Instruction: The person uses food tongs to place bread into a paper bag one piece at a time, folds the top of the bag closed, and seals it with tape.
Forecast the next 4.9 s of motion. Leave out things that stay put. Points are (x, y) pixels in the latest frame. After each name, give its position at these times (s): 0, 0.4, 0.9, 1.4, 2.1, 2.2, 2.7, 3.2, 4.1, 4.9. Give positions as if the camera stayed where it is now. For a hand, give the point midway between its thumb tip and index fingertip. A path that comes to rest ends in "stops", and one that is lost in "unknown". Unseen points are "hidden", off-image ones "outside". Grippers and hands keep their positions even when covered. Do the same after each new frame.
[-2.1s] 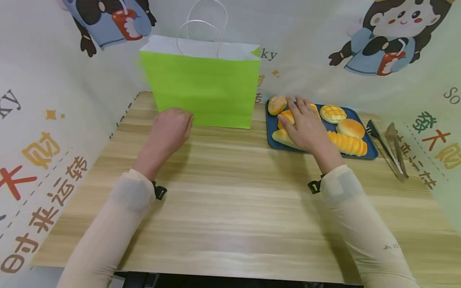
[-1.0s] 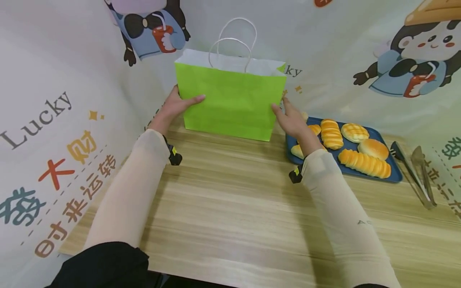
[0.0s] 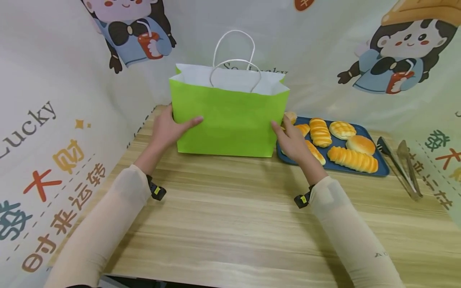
green paper bag: (228, 114) (230, 126) (234, 139) (234, 142) (228, 140) stops
metal food tongs: (401, 166) (401, 166) (401, 166) (401, 166) (401, 166) (401, 166) (401, 166) (401, 166) (398, 159) (411, 142)
left hand: (190, 116) (189, 125) (187, 138) (173, 127) (176, 112) (176, 112) (180, 110) (179, 108) stops
right hand: (268, 117) (274, 126) (280, 139) (281, 145) (272, 146) (272, 145) (273, 142) (319, 123) (388, 168) (397, 150)

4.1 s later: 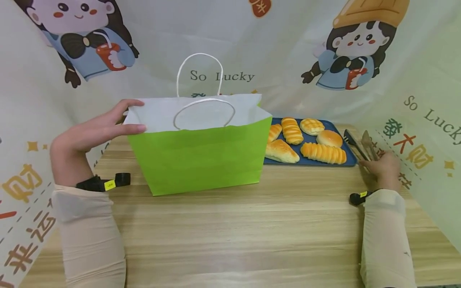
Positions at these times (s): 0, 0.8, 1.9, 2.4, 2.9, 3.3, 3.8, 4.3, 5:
metal food tongs: (362, 150) (370, 132) (303, 129) (301, 131) (299, 132) (299, 132) (300, 131) (303, 127) (303, 109)
ridged golden bread roll: (292, 131) (292, 131) (292, 131) (290, 131) (289, 132) (290, 132) (290, 131) (291, 126) (286, 104)
right hand: (355, 158) (360, 141) (298, 142) (297, 146) (296, 147) (296, 147) (296, 146) (298, 141) (298, 128)

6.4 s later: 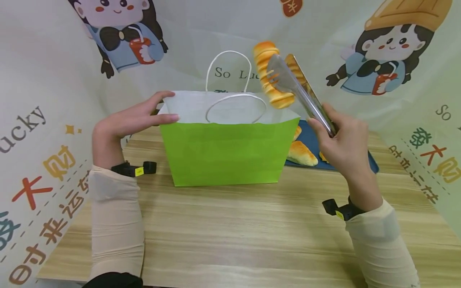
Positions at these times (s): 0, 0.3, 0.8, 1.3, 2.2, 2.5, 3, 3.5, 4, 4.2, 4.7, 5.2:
metal food tongs: (303, 94) (293, 99) (288, 107) (284, 111) (328, 93) (337, 95) (343, 112) (344, 125) (339, 132) stops
ridged golden bread roll: (272, 75) (262, 82) (254, 95) hidden hidden hidden hidden hidden hidden hidden hidden hidden
right hand: (302, 115) (294, 119) (289, 125) (288, 128) (324, 111) (332, 110) (334, 125) (337, 136) (332, 144) (331, 140) (333, 145) (331, 145)

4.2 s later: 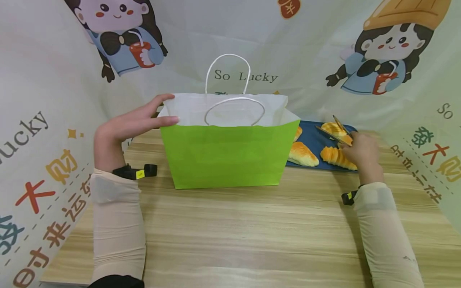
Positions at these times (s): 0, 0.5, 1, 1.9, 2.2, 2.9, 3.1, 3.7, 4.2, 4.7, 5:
metal food tongs: (339, 133) (341, 136) (340, 135) (338, 124) (336, 117) (327, 95) (326, 94) (319, 93) (310, 101) (307, 109) (304, 111)
crosshatched pineapple bun: (333, 130) (334, 130) (333, 130) (327, 119) (323, 110) (302, 78) (298, 74) (278, 70) (260, 83) (258, 111) (260, 113)
right hand: (332, 141) (334, 145) (332, 145) (333, 133) (330, 127) (326, 108) (325, 107) (321, 109) (314, 119) (312, 127) (309, 127)

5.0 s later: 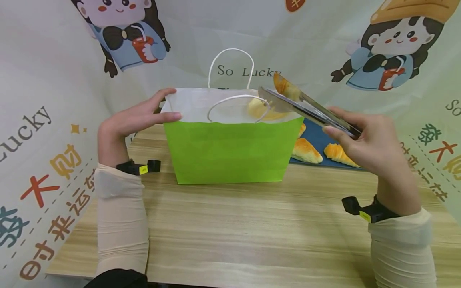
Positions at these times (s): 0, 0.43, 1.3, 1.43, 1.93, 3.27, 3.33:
metal food tongs: (308, 107) (307, 107) (344, 95) (348, 96) (358, 109) (363, 138) (363, 138)
right hand: (313, 123) (311, 122) (342, 110) (346, 110) (356, 120) (360, 147) (360, 147)

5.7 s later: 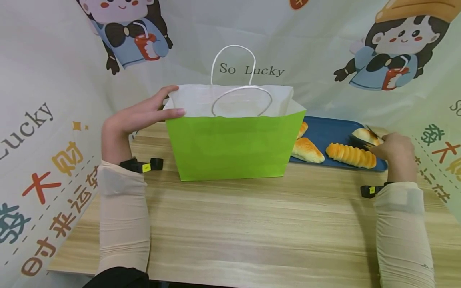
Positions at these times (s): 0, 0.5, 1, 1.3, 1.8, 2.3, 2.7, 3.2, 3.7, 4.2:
metal food tongs: (370, 140) (373, 140) (373, 136) (372, 128) (370, 108) (361, 95) (347, 87) (338, 86) (316, 96) (306, 104)
smooth round bun: (365, 137) (368, 137) (368, 134) (362, 124) (357, 101) (340, 82) (323, 70) (308, 65) (283, 79) (275, 89)
right hand: (361, 144) (369, 144) (368, 141) (366, 133) (364, 118) (354, 106) (344, 102) (335, 105) (317, 114) (305, 117)

